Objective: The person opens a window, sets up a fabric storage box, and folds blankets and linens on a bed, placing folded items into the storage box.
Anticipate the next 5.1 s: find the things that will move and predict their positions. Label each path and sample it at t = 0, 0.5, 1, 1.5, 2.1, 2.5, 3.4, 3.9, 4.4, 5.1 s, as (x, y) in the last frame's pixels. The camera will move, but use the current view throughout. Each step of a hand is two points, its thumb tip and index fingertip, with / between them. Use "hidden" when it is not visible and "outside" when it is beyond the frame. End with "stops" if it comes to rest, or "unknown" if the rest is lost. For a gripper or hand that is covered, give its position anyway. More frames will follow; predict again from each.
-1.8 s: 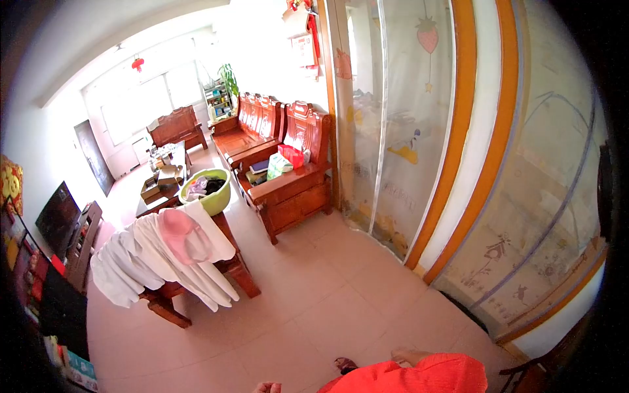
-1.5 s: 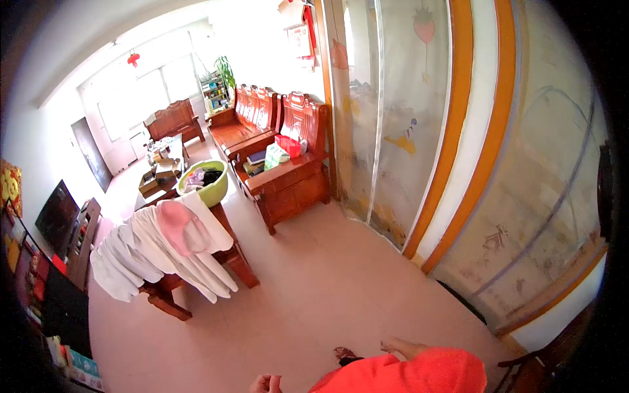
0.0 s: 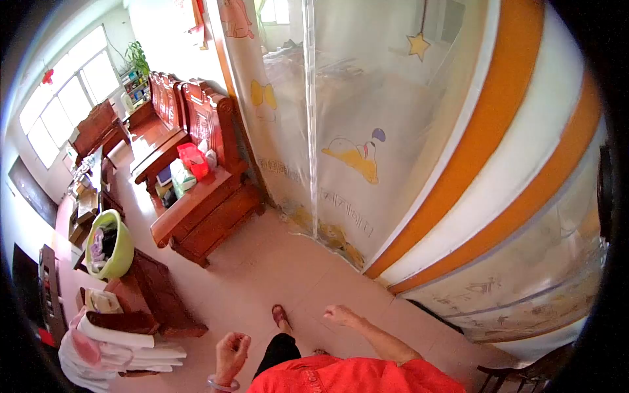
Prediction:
mesh door curtain with cartoon prints: (319, 123) (319, 123) (324, 60) (333, 59) (277, 91) (275, 80) hidden hidden hidden hidden
left hand: (248, 339)/(247, 342) (253, 162)/(251, 163) (316, 97)/(318, 92) (322, 87)/(330, 83) (286, 56)/(287, 50) (282, 57)/(281, 51) (308, 90)/(308, 90) (365, 64)/(364, 65) (352, 81)/(350, 83) (378, 69)/(376, 70)
right hand: (325, 316)/(326, 314) (296, 174)/(297, 174) (302, 118)/(299, 115) (308, 107)/(308, 106) (383, 161)/(388, 166) (394, 146)/(397, 153) (395, 119)/(399, 125) (395, 95)/(400, 99) (408, 80)/(412, 83) (420, 67)/(422, 69)

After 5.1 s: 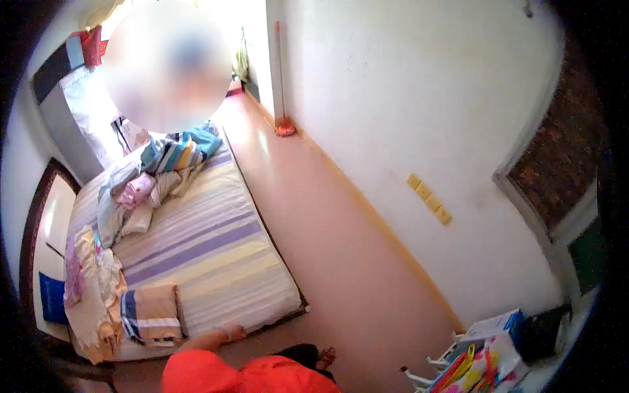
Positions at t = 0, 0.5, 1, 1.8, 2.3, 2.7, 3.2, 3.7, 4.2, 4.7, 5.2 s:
pale yellow window curtain: hidden (163, 57) (163, 57) (163, 57) (163, 57) (163, 57) (163, 57) (163, 57) (163, 57) (147, 51) (137, 68)
left hand: (245, 335)/(242, 334) (287, 297)/(283, 299) unknown
right hand: (398, 379)/(405, 377) (423, 279)/(424, 280) unknown

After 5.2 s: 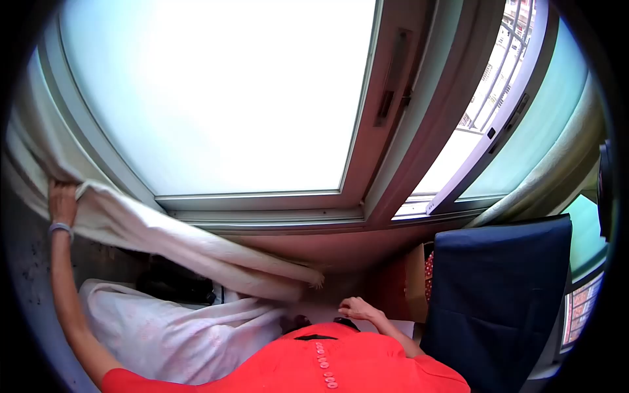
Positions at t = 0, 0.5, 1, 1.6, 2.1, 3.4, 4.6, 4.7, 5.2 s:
pale yellow window curtain: (147, 231) (118, 227) (138, 215) (271, 222) (271, 222) (271, 222) hidden hidden (58, 152)
frosted sliding window pane: (231, 98) (233, 93) (189, 106) (132, 74) (132, 74) (132, 74) (132, 74) (132, 74) (134, 89)
frosted sliding window pane: (536, 123) (536, 123) (536, 123) (536, 123) (530, 142) (547, 167) hidden hidden hidden
left hand: (73, 190)/(74, 186) (89, 196)/(90, 192) (118, 194)/(122, 178) (186, 146)/(192, 126) (190, 130)/(189, 115) (202, 159)/(206, 142) (38, 110)/(36, 106) (46, 101)/(45, 101) (66, 108)/(61, 80)
right hand: (341, 308)/(343, 307) (354, 171)/(383, 159) (302, 184)/(316, 159) (428, 145)/(422, 138) (507, 110)/(535, 110) (519, 144)/(527, 154) (465, 158)/(457, 159) (431, 167)/(427, 168) (188, 155)/(187, 123)

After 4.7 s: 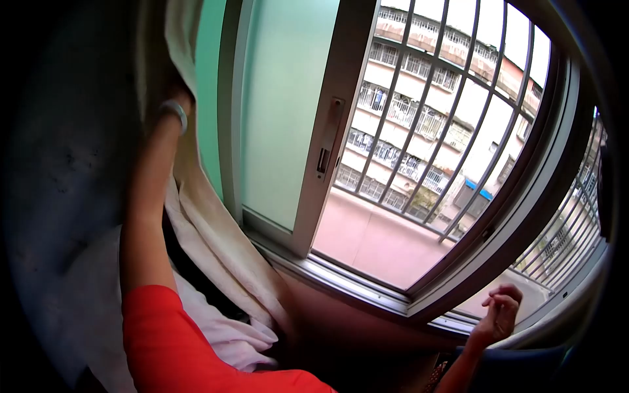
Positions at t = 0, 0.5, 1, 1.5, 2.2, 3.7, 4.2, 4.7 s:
pale yellow window curtain: (201, 201) (250, 165) hidden hidden hidden hidden hidden hidden
frosted sliding window pane: (287, 118) (302, 143) (336, 149) hidden hidden hidden hidden hidden
left hand: (193, 73)/(189, 70) (228, 106)/(237, 75) (303, 177)/(310, 144) outside/(456, 390) unknown
right hand: (492, 296)/(492, 296) (319, 223)/(329, 197) (336, 259)/(335, 241) outside unknown

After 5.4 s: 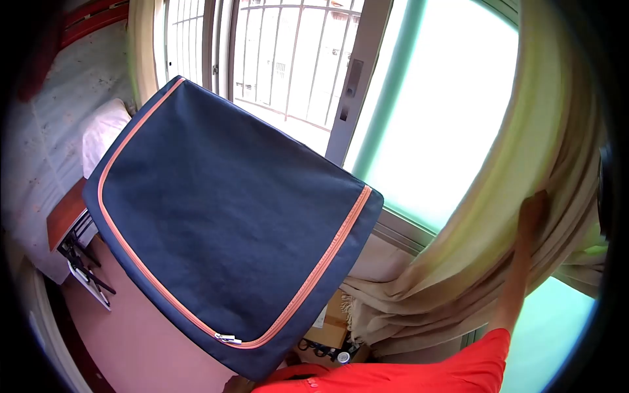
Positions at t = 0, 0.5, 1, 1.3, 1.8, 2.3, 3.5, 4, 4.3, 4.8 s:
frosted sliding window pane: (428, 113) (347, 109) (367, 102) (380, 97) (365, 88) stops
navy fabric storage box: (231, 221) (231, 221) (231, 221) (231, 221) (231, 221) (240, 224) hidden hidden hidden (73, 285)
left hand: (253, 381)/(250, 379) (240, 380)/(236, 378) unknown
right hand: (538, 194)/(544, 187) (354, 102)/(348, 98) unknown

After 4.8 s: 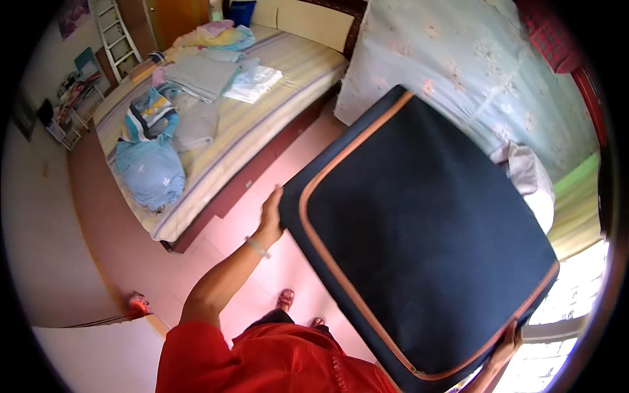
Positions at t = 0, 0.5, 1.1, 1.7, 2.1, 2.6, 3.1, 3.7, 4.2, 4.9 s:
navy fabric storage box: (418, 241) (321, 187) (319, 123) (331, 107) (371, 70) (458, 129) (468, 151) (473, 143) stops
left hand: (278, 187)/(295, 188) (199, 167)/(208, 166) (220, 76)/(226, 79) (256, 38)/(257, 39) outside (408, 27)/(405, 25) (444, 66)/(445, 61) (469, 85)/(473, 87) (490, 138)/(489, 144) (491, 127)/(493, 126)
right hand: (514, 323)/(508, 321) (435, 178)/(433, 187) (416, 112)/(414, 120) (410, 91)/(407, 98) (459, 70)/(457, 79) (529, 153)/(528, 167) (525, 171)/(519, 185) (490, 137)/(490, 142) (489, 147)/(490, 149) (498, 144)/(501, 146)

